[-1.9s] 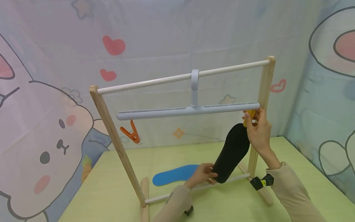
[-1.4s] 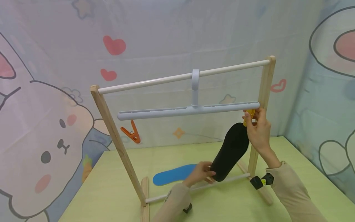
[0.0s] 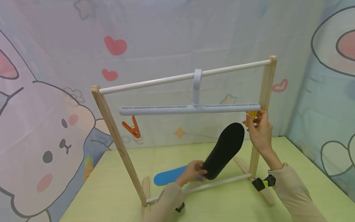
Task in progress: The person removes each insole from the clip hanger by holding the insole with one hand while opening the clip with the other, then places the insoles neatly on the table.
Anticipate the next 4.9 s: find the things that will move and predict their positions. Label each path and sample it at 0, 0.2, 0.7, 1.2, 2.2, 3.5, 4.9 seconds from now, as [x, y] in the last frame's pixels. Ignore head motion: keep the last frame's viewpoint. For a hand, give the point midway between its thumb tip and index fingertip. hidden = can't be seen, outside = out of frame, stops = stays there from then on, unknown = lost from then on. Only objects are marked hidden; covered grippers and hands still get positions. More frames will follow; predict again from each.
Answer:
black insole: [224, 150] [223, 151] [223, 151] [222, 153] [218, 155] [216, 155] [210, 155]
left hand: [205, 166] [204, 167] [203, 167] [202, 168] [197, 168] [194, 165] [187, 158]
right hand: [244, 112] [244, 112] [245, 111] [245, 112] [243, 114] [243, 127] [241, 135]

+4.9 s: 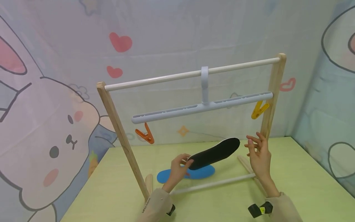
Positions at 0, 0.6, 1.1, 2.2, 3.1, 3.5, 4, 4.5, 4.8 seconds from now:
black insole: [214, 154] [205, 150] [203, 149] [198, 154] [194, 157] [193, 159] stops
left hand: [190, 156] [185, 151] [182, 149] [179, 149] [176, 148] stops
right hand: [246, 134] [245, 136] [245, 136] [237, 140] [234, 142] stops

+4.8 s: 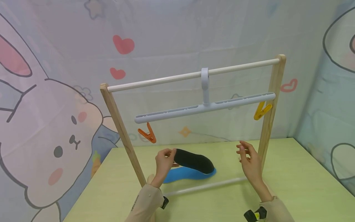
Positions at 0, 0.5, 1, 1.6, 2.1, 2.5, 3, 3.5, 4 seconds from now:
black insole: [192, 161] [192, 162] [192, 163] [190, 164] [189, 165] [188, 167] [188, 169] [188, 170] hidden
left hand: [176, 149] [174, 150] [172, 151] [168, 155] [166, 157] [165, 160] [166, 164] [167, 166] unknown

